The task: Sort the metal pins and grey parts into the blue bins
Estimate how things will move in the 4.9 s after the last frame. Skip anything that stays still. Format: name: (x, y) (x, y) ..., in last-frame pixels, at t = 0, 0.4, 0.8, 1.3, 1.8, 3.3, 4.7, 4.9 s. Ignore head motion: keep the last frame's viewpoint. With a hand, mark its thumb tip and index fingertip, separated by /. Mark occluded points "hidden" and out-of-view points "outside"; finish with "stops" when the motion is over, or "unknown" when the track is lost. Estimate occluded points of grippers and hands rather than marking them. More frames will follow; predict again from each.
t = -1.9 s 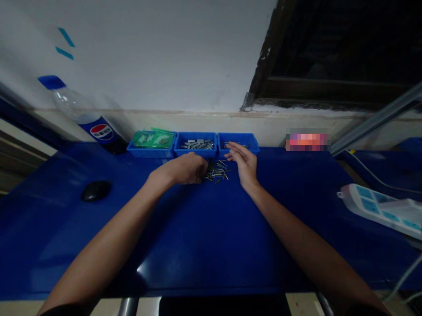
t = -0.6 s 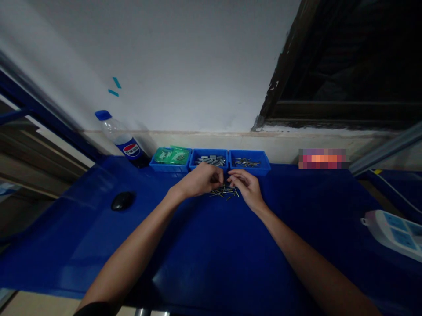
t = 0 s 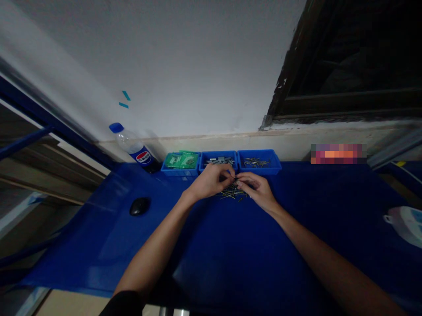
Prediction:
thin metal pin: (235, 179) (235, 180) (242, 171) hidden hidden hidden hidden hidden
left hand: (232, 181)/(235, 181) (229, 183)/(233, 182) (224, 182)/(227, 177) (218, 189)/(222, 186) (216, 189)/(220, 188) (230, 177)/(230, 175) (221, 190)/(231, 189) (223, 186)/(232, 184)
right hand: (236, 183)/(235, 178) (239, 181)/(239, 178) (244, 175)/(246, 170) (245, 174)/(246, 167) (246, 175)/(246, 169) (239, 180)/(239, 173) (250, 173)/(248, 170) (249, 175)/(247, 172)

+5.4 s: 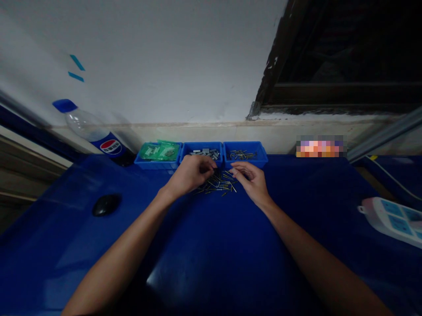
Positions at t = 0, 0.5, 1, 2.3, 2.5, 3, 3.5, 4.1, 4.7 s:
thin metal pin: (215, 169) (223, 171) (226, 165) hidden hidden hidden hidden hidden hidden
left hand: (211, 173)/(217, 170) (220, 174)/(219, 170) (213, 172)/(217, 171) (214, 174)/(217, 173) (217, 176)/(219, 174) (221, 176)/(222, 175) (221, 175)/(222, 173) (196, 183)/(203, 180) (212, 170)/(214, 169)
right hand: (232, 171)/(231, 166) (227, 175)/(227, 169) (232, 173)/(233, 165) (229, 173)/(228, 167) (228, 176)/(227, 173) (227, 174)/(226, 169) (228, 175)/(228, 173) (237, 166)/(237, 159) (232, 169)/(232, 163)

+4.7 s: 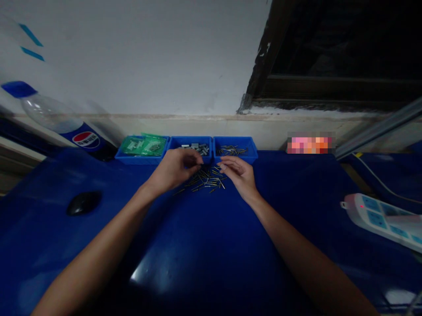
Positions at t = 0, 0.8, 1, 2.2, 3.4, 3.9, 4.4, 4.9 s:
thin metal pin: hidden hidden hidden hidden (198, 174) (205, 167) (211, 168) (223, 156)
left hand: (199, 167)/(202, 165) (186, 187)/(195, 174) (179, 185)/(195, 174) (207, 167)/(207, 166) (192, 176)/(197, 174) (202, 168)/(203, 167) (206, 170)/(207, 168) (193, 173)/(198, 169)
right hand: (220, 166)/(221, 159) (222, 166)/(224, 151) (222, 166)/(224, 153) (215, 172)/(214, 170) (220, 167)/(220, 159) (215, 170)/(215, 163) (216, 172)/(216, 167) (226, 162)/(229, 152)

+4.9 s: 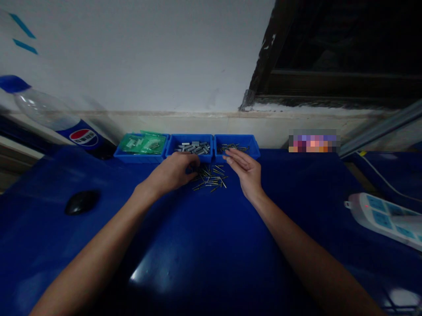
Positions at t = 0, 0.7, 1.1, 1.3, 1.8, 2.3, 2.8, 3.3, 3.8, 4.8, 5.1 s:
thin metal pin: hidden hidden hidden hidden hidden hidden hidden (210, 168) (219, 164) hidden hidden
left hand: (194, 172)/(199, 168) (188, 173)/(197, 173) (200, 166)/(210, 161) (205, 169)/(212, 160) (208, 172)/(213, 165) (192, 175)/(200, 174) (189, 172)/(203, 166) (208, 169)/(212, 159) (203, 172)/(204, 165) (197, 169)/(206, 164) (207, 171)/(214, 163)
right hand: (227, 160)/(230, 150) (225, 162)/(227, 156) (221, 165)/(222, 158) (216, 170)/(216, 162) (213, 174)/(212, 170) (223, 163)/(224, 153) (223, 164)/(223, 156) (216, 171)/(215, 164) (220, 167)/(221, 163) (226, 162)/(222, 157) (215, 172)/(214, 168)

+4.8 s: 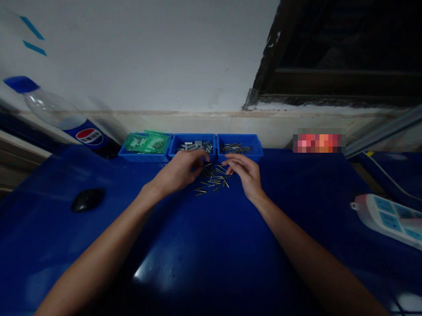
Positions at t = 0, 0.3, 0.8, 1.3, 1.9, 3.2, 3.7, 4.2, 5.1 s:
left hand: (200, 168)/(209, 163) (210, 170)/(217, 162) (205, 179)/(207, 177) (177, 190)/(192, 189) (212, 171)/(211, 170) (206, 182)/(221, 180) (214, 169)/(214, 168) (206, 182)/(210, 176) (202, 178)/(205, 180)
right hand: (229, 162)/(225, 157) (218, 172)/(217, 167) (229, 161)/(231, 150) (229, 162)/(230, 153) (217, 172)/(218, 164) (227, 161)/(228, 156) (219, 172)/(221, 169) (230, 161)/(233, 150) (229, 162)/(230, 153)

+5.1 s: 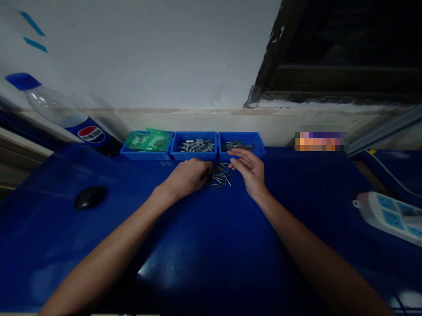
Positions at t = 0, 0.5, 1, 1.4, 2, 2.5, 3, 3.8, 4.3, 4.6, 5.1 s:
left hand: (204, 176)/(207, 178) (205, 180)/(210, 177) (211, 189)/(211, 184) (202, 182)/(211, 184) (213, 171)/(214, 165) (210, 167)/(211, 164) (203, 177)/(208, 181) (207, 177)/(208, 181) (211, 183)/(211, 184) (210, 179)/(209, 185) (208, 173)/(210, 176)
right hand: (231, 160)/(232, 151) (231, 160)/(231, 152) (232, 159)/(231, 152) (233, 159)/(231, 153) (220, 169)/(220, 165) (225, 163)/(226, 160) (234, 157)/(234, 150) (234, 157)/(234, 153) stops

